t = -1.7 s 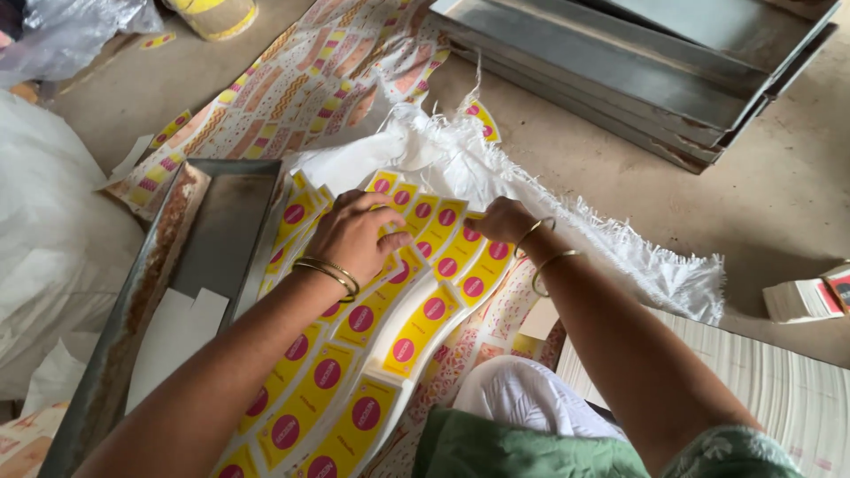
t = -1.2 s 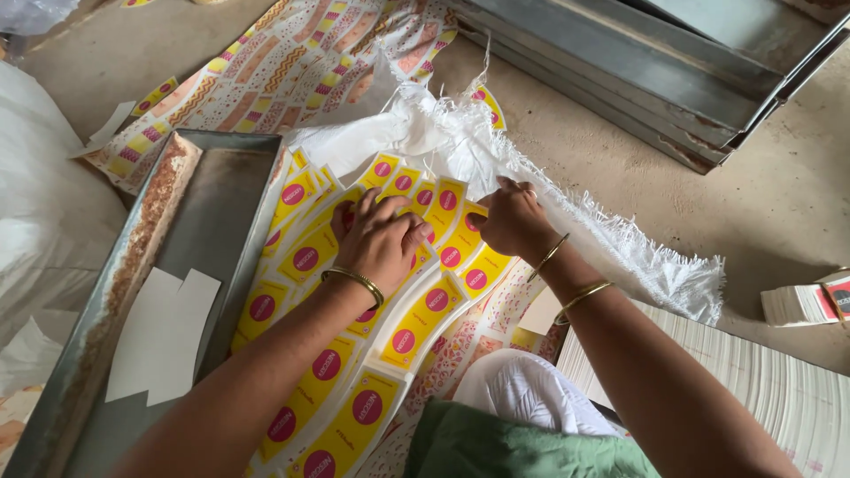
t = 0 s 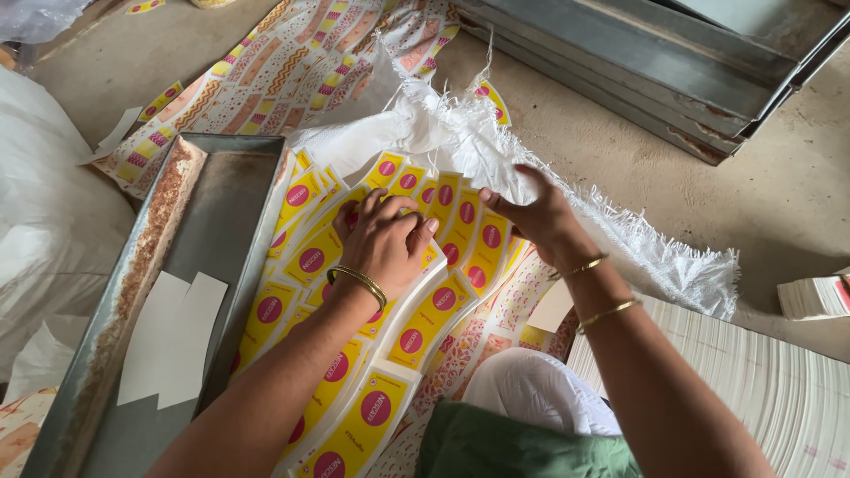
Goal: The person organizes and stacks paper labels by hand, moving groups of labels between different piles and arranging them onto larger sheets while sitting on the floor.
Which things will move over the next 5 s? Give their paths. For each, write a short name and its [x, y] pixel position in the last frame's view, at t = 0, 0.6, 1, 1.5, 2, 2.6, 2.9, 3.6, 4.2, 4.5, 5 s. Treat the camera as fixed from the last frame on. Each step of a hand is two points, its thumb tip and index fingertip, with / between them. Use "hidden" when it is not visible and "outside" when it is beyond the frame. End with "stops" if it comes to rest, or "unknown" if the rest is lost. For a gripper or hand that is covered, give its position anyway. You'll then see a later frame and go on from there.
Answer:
stack of yellow paper labels: [485, 255] [495, 256] [495, 256] [503, 238] [495, 235] [508, 248] [505, 254] [515, 254] [552, 263] [577, 263] [582, 263]
left hand: [431, 227]/[417, 232] [432, 228]/[419, 231] [466, 166]/[431, 175] [463, 188]/[448, 185] [420, 208]/[445, 184] [450, 165]/[436, 123] [430, 225]/[407, 192] [493, 227]/[513, 196] [484, 223]/[501, 205] [484, 216]/[511, 181] [516, 301]/[504, 258]
right hand: [487, 191]/[502, 177] [520, 196]/[536, 194] [504, 220]/[540, 195] [510, 244]/[526, 223] [547, 195]/[514, 193] [458, 159]/[471, 188] [467, 166]/[493, 203] [521, 238]/[518, 242] [551, 252]/[545, 252] [578, 256]/[573, 268] [569, 244]/[566, 251]

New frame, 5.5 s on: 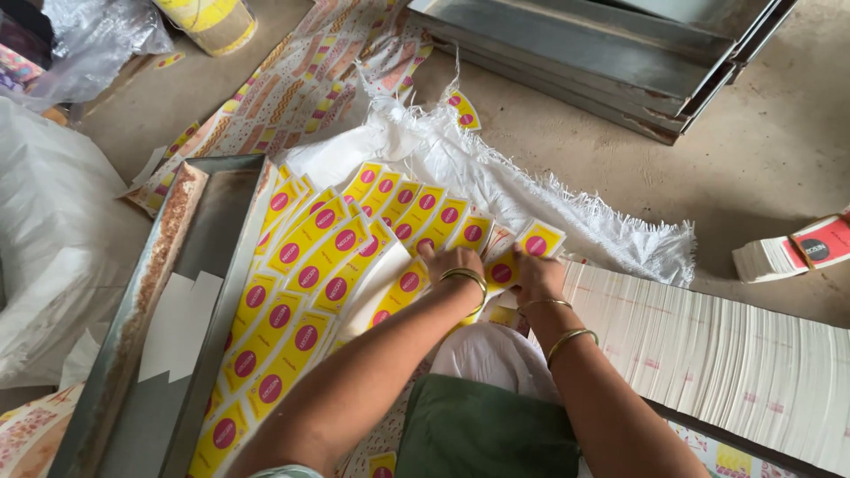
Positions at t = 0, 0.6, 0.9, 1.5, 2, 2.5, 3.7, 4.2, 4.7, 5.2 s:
stack of yellow paper labels: [521, 258] [506, 260] [531, 251] [537, 277] [531, 290] [530, 292] outside outside outside outside
bunch of yellow labels with pink circles: [460, 318] [469, 308] [469, 316] [485, 327] [501, 345] [505, 352] outside outside outside outside
left hand: [468, 266]/[464, 267] [460, 309]/[448, 286] [456, 339]/[453, 326] [484, 333]/[452, 310] [487, 321]/[469, 292] [512, 361]/[502, 359] outside outside outside/[420, 474] [420, 468]/[407, 437]
right hand: [514, 242]/[522, 251] [491, 265]/[503, 267] [513, 255]/[518, 254] [533, 288]/[526, 273] [522, 296]/[519, 288] [524, 298]/[518, 287] outside outside outside outside/[665, 475]

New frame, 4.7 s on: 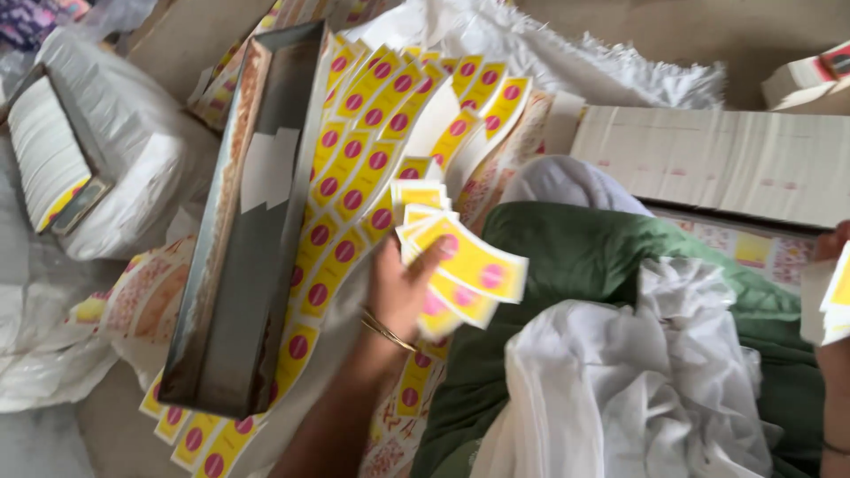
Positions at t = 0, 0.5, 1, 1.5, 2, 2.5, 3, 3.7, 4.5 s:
stack of yellow paper labels: [831, 295] [682, 295] [518, 234] [502, 233] [507, 231] [553, 232] [542, 220] [531, 225] [520, 231]
bunch of yellow labels with pink circles: [454, 266] [438, 315] [428, 308] [407, 295] stops
left hand: [456, 251]/[448, 238] [445, 295]/[433, 276] [458, 238]/[456, 211] [429, 242]/[455, 207] [436, 232]/[457, 206] [528, 249]/[524, 191] [520, 232]/[516, 196] [526, 227]/[537, 207] [449, 238]/[474, 201]
right hand: [781, 266]/[773, 233] [676, 282]/[662, 267] [550, 252]/[531, 218] [539, 242]/[530, 216] [558, 244]/[537, 208] [548, 256]/[558, 202] [541, 232]/[556, 179] [545, 255]/[551, 198] [559, 246]/[549, 206]

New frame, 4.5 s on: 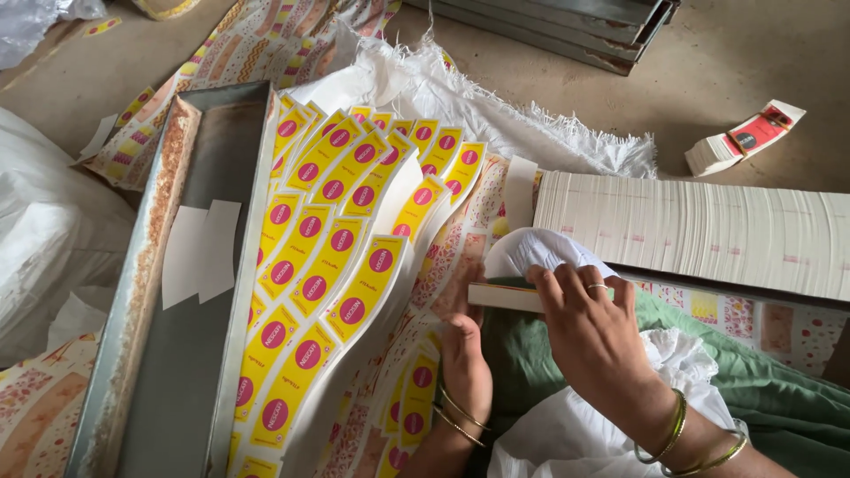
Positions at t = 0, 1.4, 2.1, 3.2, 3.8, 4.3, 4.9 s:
stack of yellow paper labels: [511, 297] [517, 279] outside outside outside outside outside
left hand: [441, 312]/[455, 268] [503, 290]/[506, 255] [761, 247]/[770, 249] [656, 318]/[652, 318] outside outside outside
right hand: [552, 310]/[539, 271] [535, 295]/[546, 263] outside outside outside outside outside

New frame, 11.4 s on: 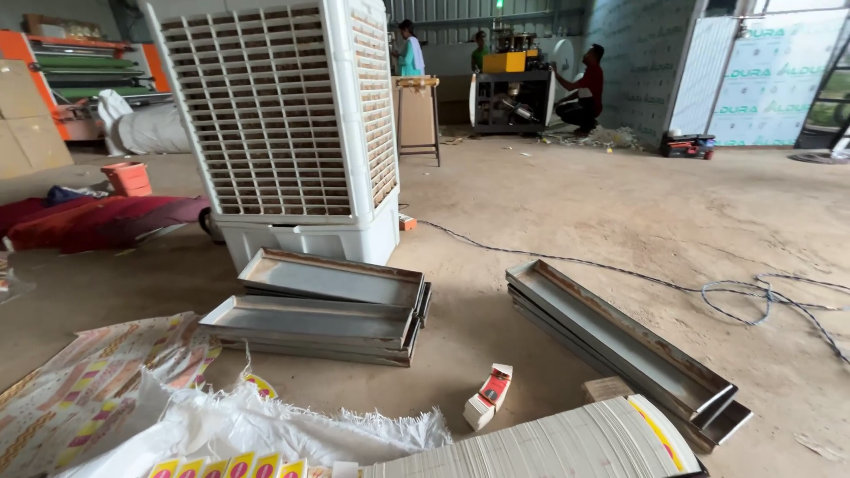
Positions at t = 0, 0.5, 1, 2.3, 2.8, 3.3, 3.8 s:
bunch of yellow labels with pink circles: hidden hidden hidden [674, 388] [754, 410] [721, 393] [706, 399]

